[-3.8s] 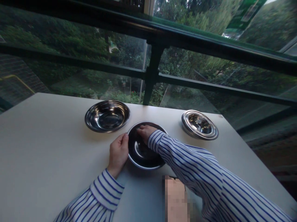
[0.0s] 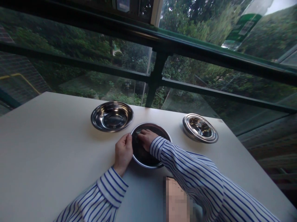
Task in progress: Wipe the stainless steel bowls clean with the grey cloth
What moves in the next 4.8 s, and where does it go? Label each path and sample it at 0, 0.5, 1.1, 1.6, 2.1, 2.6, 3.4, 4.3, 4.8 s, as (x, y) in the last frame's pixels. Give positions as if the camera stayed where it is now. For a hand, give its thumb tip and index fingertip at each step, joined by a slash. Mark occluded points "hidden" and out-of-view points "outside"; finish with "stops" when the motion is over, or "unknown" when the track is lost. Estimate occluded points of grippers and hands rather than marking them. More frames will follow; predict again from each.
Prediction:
grey cloth: (138, 138) (136, 148) (143, 123) (131, 134) (134, 148) (157, 153) (140, 139) (136, 138) (136, 141)
left hand: (132, 134)/(135, 140) (131, 134)/(134, 141) (126, 132)/(133, 135) (124, 132)/(132, 139) (132, 136)/(134, 133) stops
right hand: (143, 141)/(139, 138) (140, 154)/(135, 151) (145, 128)/(141, 126) (129, 142)/(126, 139) (135, 159)/(130, 157) (160, 163)/(154, 163) (144, 143)/(141, 142) (140, 141)/(136, 138) (139, 145)/(135, 140)

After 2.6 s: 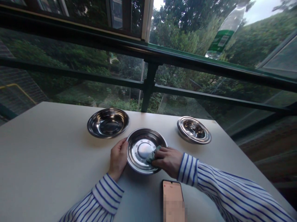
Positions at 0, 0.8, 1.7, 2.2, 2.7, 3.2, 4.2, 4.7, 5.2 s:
grey cloth: (154, 157) (137, 144) (133, 143) (133, 146) (144, 144) (140, 128) (128, 139) (129, 145) (128, 149)
left hand: (129, 141)/(130, 138) (129, 141)/(132, 137) (128, 141)/(132, 137) (128, 140)/(130, 137) (127, 141)/(130, 136) (129, 141)/(131, 136) (122, 138)/(130, 138) stops
right hand: (156, 167)/(151, 168) (140, 148)/(138, 147) (137, 146)/(133, 143) (136, 150)/(132, 146) (141, 146)/(140, 141) (141, 130)/(139, 127) (128, 143)/(126, 139) (128, 152)/(125, 146) (129, 157)/(125, 151)

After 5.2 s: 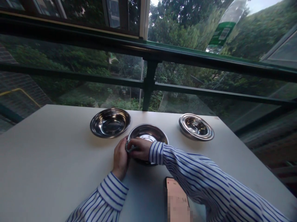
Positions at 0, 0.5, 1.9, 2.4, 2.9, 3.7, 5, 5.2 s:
stainless steel bowl: (148, 144) (149, 149) (148, 150) (150, 153) (150, 152) (150, 151) stops
grey cloth: (130, 147) (142, 164) (157, 158) (143, 131) (159, 156) (147, 157) (145, 125) (137, 130)
left hand: (126, 138)/(131, 136) (130, 139)/(132, 137) stops
right hand: (132, 155)/(128, 150) (145, 172)/(138, 168) (162, 168)/(158, 169) (141, 142)/(143, 145) (161, 161)/(159, 161) (151, 161)/(146, 160) (144, 131)/(141, 130) (138, 136)/(135, 132)

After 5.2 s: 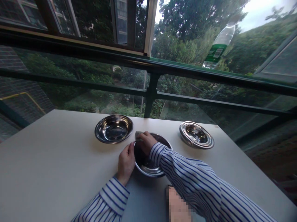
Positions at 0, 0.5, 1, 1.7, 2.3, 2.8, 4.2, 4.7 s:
grey cloth: (139, 136) (155, 158) (167, 149) (154, 136) (165, 130) (167, 137) (178, 138) (183, 140)
left hand: (134, 144)/(137, 144) (128, 141)/(132, 143) (126, 143)/(127, 143) (148, 132)/(149, 131) (155, 122)/(156, 121) (154, 119)/(151, 117) (178, 135)/(175, 130) (169, 129)/(168, 130)
right hand: (140, 142)/(137, 139) (153, 164)/(147, 160) (166, 144)/(165, 141) (165, 145)/(162, 137) (179, 133)/(179, 120) (185, 129)/(179, 123) (192, 126)/(185, 122) (213, 119)/(207, 117)

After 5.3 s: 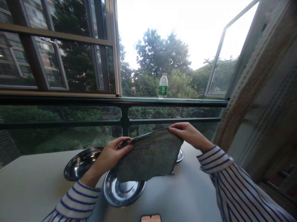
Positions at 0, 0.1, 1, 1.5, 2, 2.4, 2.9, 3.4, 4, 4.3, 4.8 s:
grey cloth: (151, 155) (153, 156) (145, 147) (132, 167) (136, 168) (137, 162) (137, 159) (135, 166) (137, 172) (139, 176) (140, 163)
left hand: (133, 147)/(133, 140) (129, 139)/(130, 141) (122, 126)/(123, 130) (120, 140)/(116, 131) unknown
right hand: (169, 130)/(167, 131) (169, 131)/(167, 133) (167, 130)/(163, 132) (163, 154)/(163, 139) (161, 146)/(160, 142) (162, 154)/(159, 150) (151, 149)/(150, 151) (147, 159)/(143, 148) (148, 169)/(145, 169) (151, 171)/(144, 161) (151, 162)/(149, 150)

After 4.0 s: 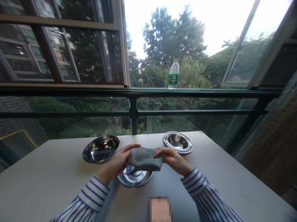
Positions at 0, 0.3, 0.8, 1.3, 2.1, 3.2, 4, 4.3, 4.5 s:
stainless steel bowl: (135, 170) (135, 170) (135, 170) (135, 170) (135, 170) (135, 158) (136, 143) stops
grey cloth: (146, 159) (148, 163) (149, 151) (157, 156) (155, 167) (164, 160) (144, 146) (142, 143) (138, 149)
left hand: (136, 152)/(141, 146) (142, 157)/(144, 149) (144, 154)/(142, 149) (152, 161)/(150, 159) (148, 150)/(148, 150) (142, 167)/(144, 164) (135, 139)/(138, 139) (137, 140)/(141, 143) (136, 139)/(139, 139)
right hand: (157, 158)/(154, 157) (160, 159)/(153, 150) (159, 150)/(158, 140) (164, 149)/(158, 143) (160, 153)/(154, 149) (167, 149)/(165, 147) (140, 157)/(136, 145) (143, 153)/(139, 142) (142, 156)/(136, 144)

